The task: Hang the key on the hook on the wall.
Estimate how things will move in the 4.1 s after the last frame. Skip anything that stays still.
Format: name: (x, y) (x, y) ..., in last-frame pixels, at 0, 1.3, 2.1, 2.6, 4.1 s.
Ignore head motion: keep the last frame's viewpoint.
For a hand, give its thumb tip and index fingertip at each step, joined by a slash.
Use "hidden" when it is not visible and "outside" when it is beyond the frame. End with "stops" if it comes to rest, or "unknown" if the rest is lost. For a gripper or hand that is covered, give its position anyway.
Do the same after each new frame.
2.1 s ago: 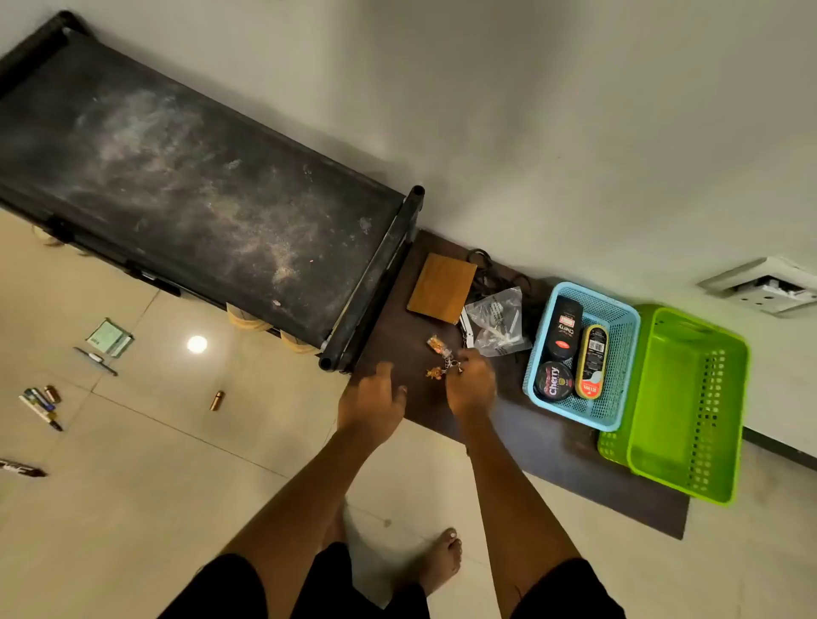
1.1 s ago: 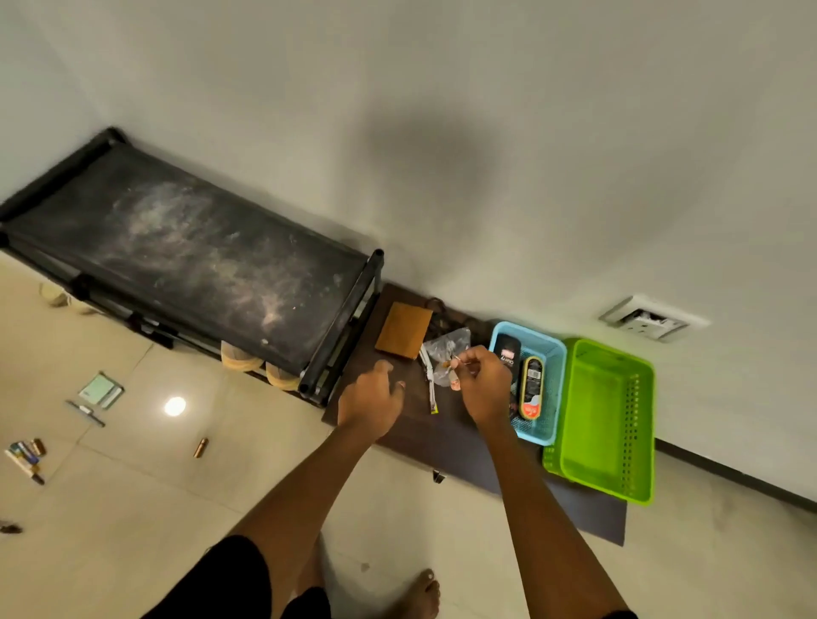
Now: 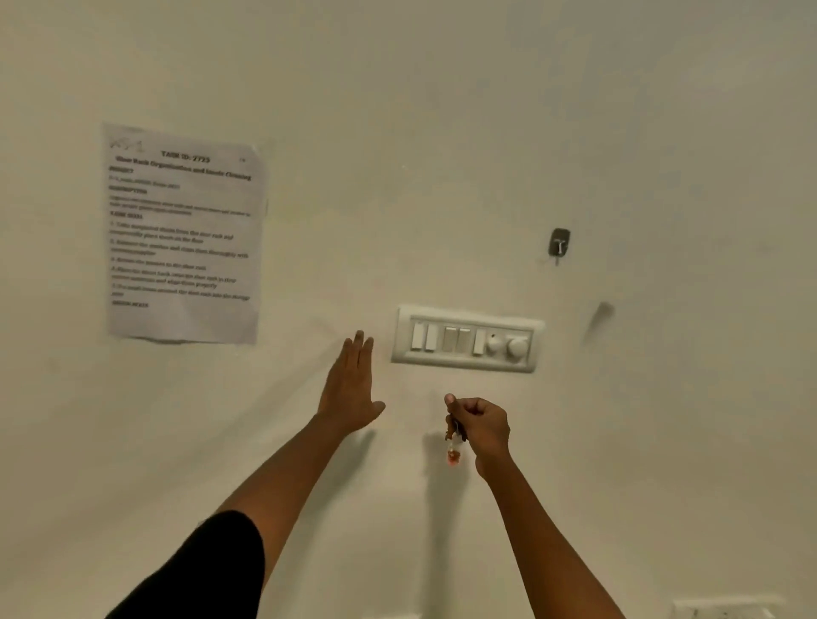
keys with orange charm: (454, 440) (561, 253) (549, 292) stops
left hand: (387, 394)/(363, 333) (394, 313)/(375, 277) (396, 315)/(377, 279) (335, 455)/(320, 421) outside
right hand: (445, 398)/(450, 413) (547, 255)/(571, 248) (497, 332)/(501, 322) outside/(341, 612) outside

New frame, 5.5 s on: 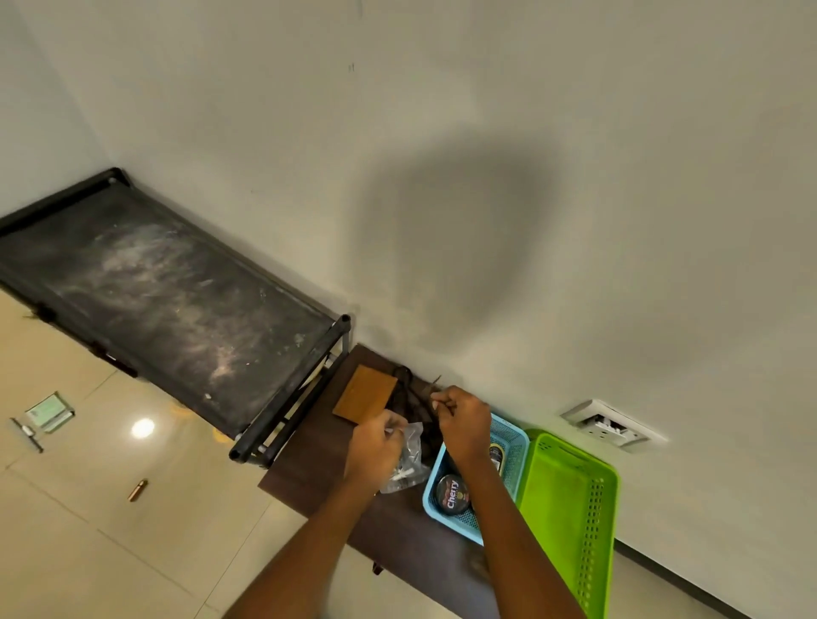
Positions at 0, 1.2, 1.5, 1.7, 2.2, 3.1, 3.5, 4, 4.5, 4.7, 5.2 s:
small dark key bunch: (435, 393) (588, 437) (685, 476) (767, 456) hidden hidden hidden hidden hidden hidden hidden
left hand: (398, 429)/(406, 426) (554, 448)/(555, 448) (603, 439)/(615, 444) (658, 420)/(660, 414) unknown
right hand: (439, 405)/(432, 399) (581, 417)/(583, 400) (669, 457)/(677, 444) (750, 436)/(773, 440) unknown

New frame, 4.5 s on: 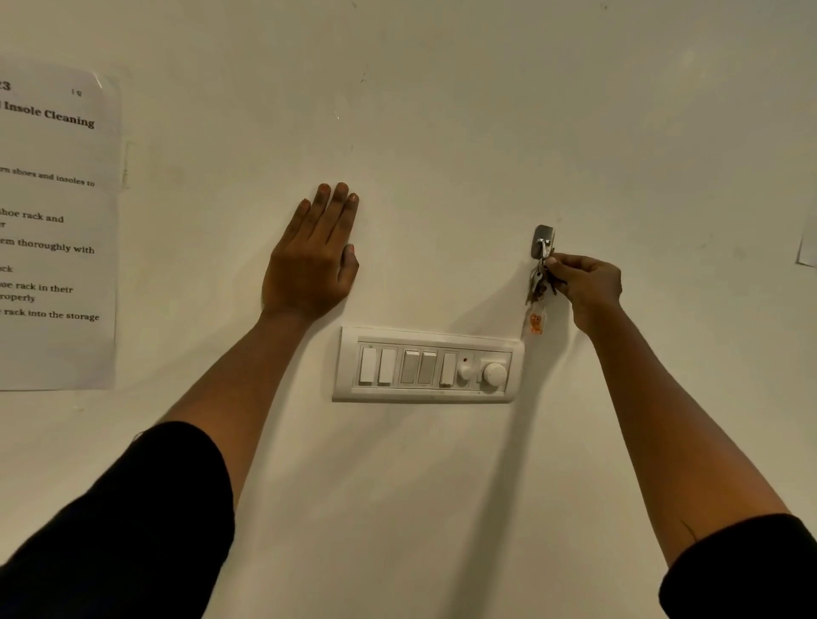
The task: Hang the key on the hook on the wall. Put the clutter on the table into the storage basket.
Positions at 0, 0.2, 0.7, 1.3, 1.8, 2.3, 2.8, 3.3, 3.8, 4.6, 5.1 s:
small dark key bunch: (549, 272) (548, 275) (545, 278) (543, 289) hidden hidden hidden hidden hidden hidden hidden
left hand: (341, 240)/(345, 194) (342, 241)/(346, 195) (342, 258)/(344, 203) outside/(189, 607) outside outside outside outside outside outside outside
right hand: (547, 263)/(551, 259) (546, 262)/(552, 257) (532, 304)/(525, 300) outside outside outside outside outside outside outside outside

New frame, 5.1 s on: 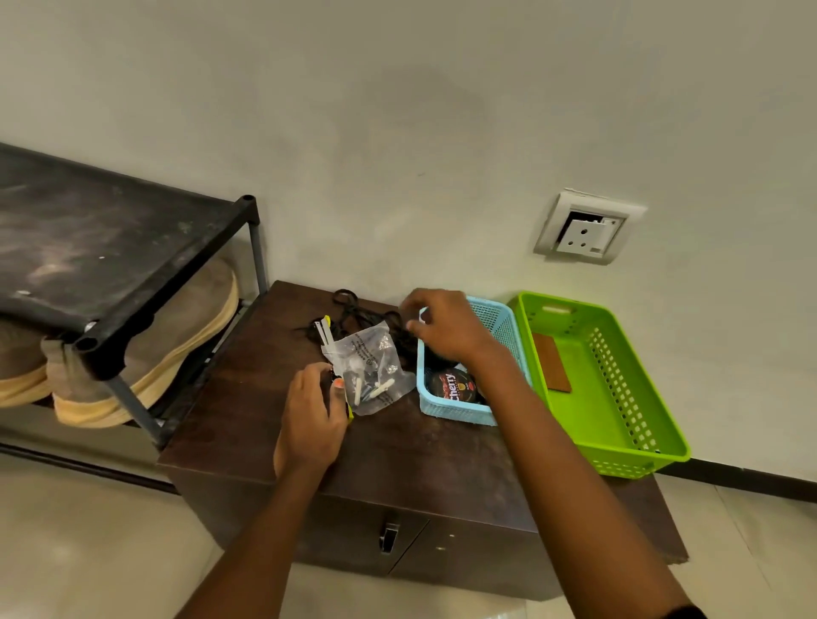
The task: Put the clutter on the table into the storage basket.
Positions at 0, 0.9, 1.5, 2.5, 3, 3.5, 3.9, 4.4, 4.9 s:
clear plastic bag of small parts: (370, 368) (377, 346) (413, 447) (438, 436) (583, 363) (554, 359) (561, 345) (554, 340) (554, 362)
left hand: (336, 380)/(331, 367) (339, 398)/(333, 379) (373, 432)/(391, 428) (405, 448)/(399, 415) (355, 398)/(367, 390) (345, 390)/(356, 385) (345, 389)/(357, 385) (338, 388)/(347, 385) (295, 389)/(296, 363)
right hand: (414, 318)/(403, 305) (411, 325)/(435, 321) (470, 440)/(479, 435) (432, 436)/(440, 416) (589, 350)/(586, 347) (545, 349)/(567, 346) (521, 361)/(538, 338) (520, 358)/(537, 328) (359, 337)/(367, 338)

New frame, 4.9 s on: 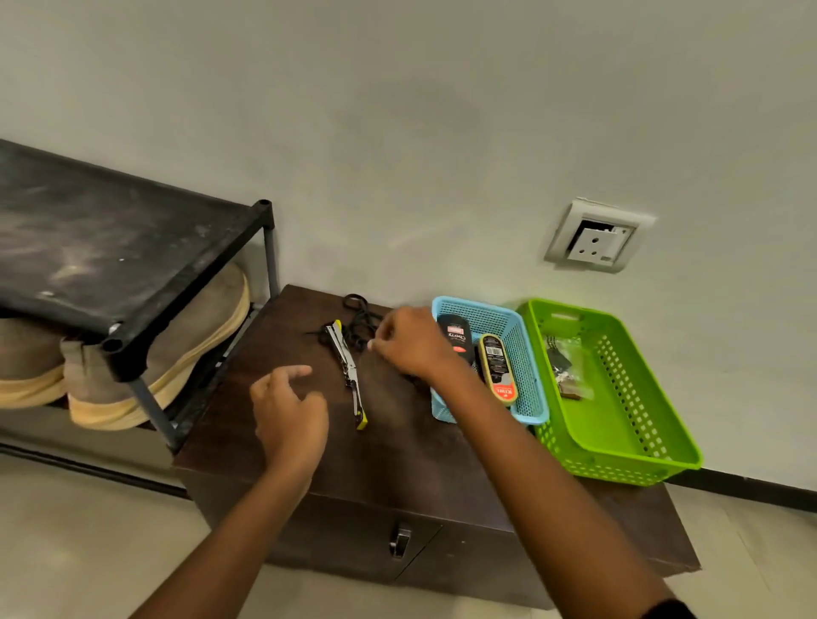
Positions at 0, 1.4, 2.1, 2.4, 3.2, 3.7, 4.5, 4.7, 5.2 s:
yellow and silver stapler: (347, 370) (412, 411) (420, 426) (408, 419) (444, 384) (608, 347) (586, 370) stops
left hand: (312, 393)/(313, 367) (396, 428)/(407, 425) (424, 427)/(427, 438) (417, 462)/(417, 434) (413, 423)/(390, 345) (388, 398)/(367, 352) (381, 397)/(362, 356) (358, 392)/(338, 353) (342, 386)/(324, 351)
right hand: (374, 341)/(382, 343) (414, 416)/(427, 389) (430, 413)/(429, 400) (426, 403)/(423, 397) (461, 399)/(469, 371) (606, 354)/(624, 368) (595, 361)/(610, 359) (511, 284)/(501, 275) (373, 322)/(381, 312)

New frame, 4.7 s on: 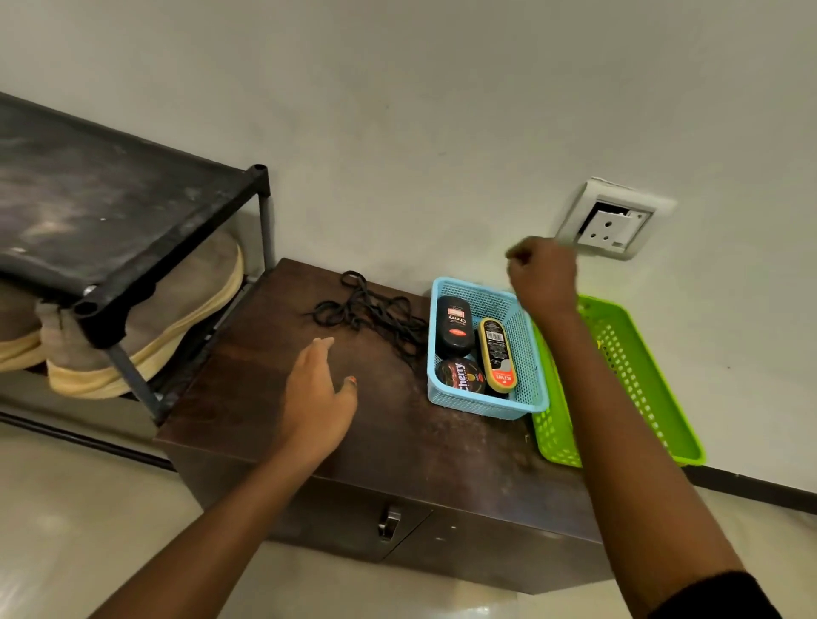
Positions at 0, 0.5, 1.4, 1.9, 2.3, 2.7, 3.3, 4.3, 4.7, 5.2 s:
black shoelace: (389, 316) (361, 303) (413, 221) (459, 217) (382, 249) (459, 356) (492, 436) (511, 407) (533, 402) (418, 460)
left hand: (351, 371)/(331, 330) (335, 365)/(316, 327) (320, 354)/(298, 315) (355, 352)/(331, 305) (422, 374)/(372, 279) (467, 435)/(465, 377) (434, 377)/(438, 418) (353, 342)/(354, 375) (321, 340)/(330, 352) (361, 336)/(388, 330)
right hand: (517, 266)/(506, 256) (371, 300)/(379, 291) (475, 62)/(446, 60) (471, 67)/(438, 34) (422, 56)/(354, 48) (599, 125)/(535, 94) (521, 448)/(545, 390) (569, 406)/(579, 410) (635, 424)/(656, 421) (464, 430)/(457, 388)

